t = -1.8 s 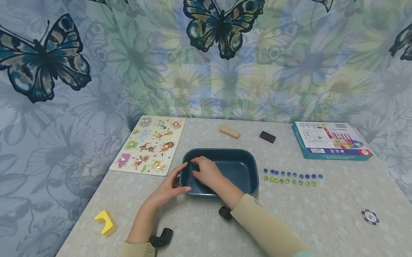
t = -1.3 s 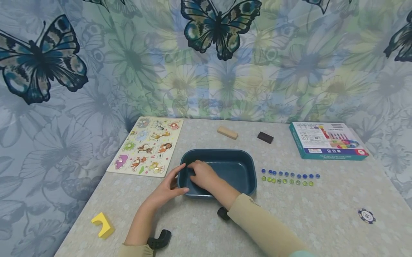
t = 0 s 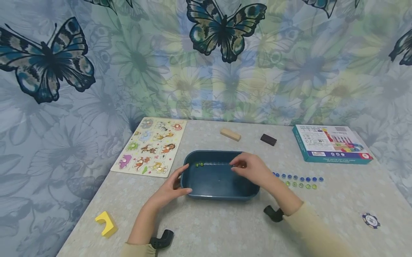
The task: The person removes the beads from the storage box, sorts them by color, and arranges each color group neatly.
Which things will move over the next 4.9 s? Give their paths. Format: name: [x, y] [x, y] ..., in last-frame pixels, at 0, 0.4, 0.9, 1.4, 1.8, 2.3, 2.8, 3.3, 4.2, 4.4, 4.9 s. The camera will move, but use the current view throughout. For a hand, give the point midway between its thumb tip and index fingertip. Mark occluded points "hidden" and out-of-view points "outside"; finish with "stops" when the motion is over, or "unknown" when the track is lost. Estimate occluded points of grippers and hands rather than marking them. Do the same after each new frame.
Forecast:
blue glass bead: [232, 168] [295, 168] [327, 181] stops
right hand: [226, 167] [288, 168] [322, 182] [322, 182] [322, 180] [307, 166] [255, 153] [212, 159] [194, 163] [195, 164] [195, 167]

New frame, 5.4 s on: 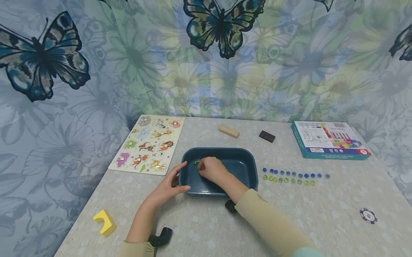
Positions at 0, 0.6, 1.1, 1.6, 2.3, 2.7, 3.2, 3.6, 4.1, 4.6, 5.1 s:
green glass bead: [207, 163] [219, 163] [273, 163] [317, 182] stops
green glass bead: [196, 163] [196, 163] [196, 163] [196, 163] [196, 163] [196, 163] [196, 163] [196, 163] [196, 163] [194, 168] [193, 173]
right hand: [193, 171] [213, 163] [268, 164] [311, 183] [314, 184] [316, 160] [263, 157] [215, 160] [190, 162] [188, 166] [187, 174]

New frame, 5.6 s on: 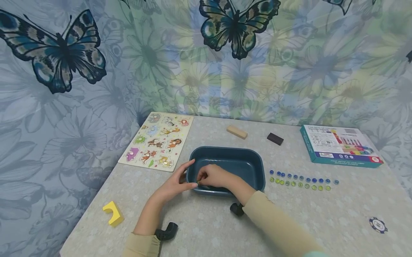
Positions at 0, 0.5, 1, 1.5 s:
green glass bead: [198, 182] [233, 179] [269, 176] [308, 173]
right hand: [193, 183] [216, 190] [232, 186] [300, 174]

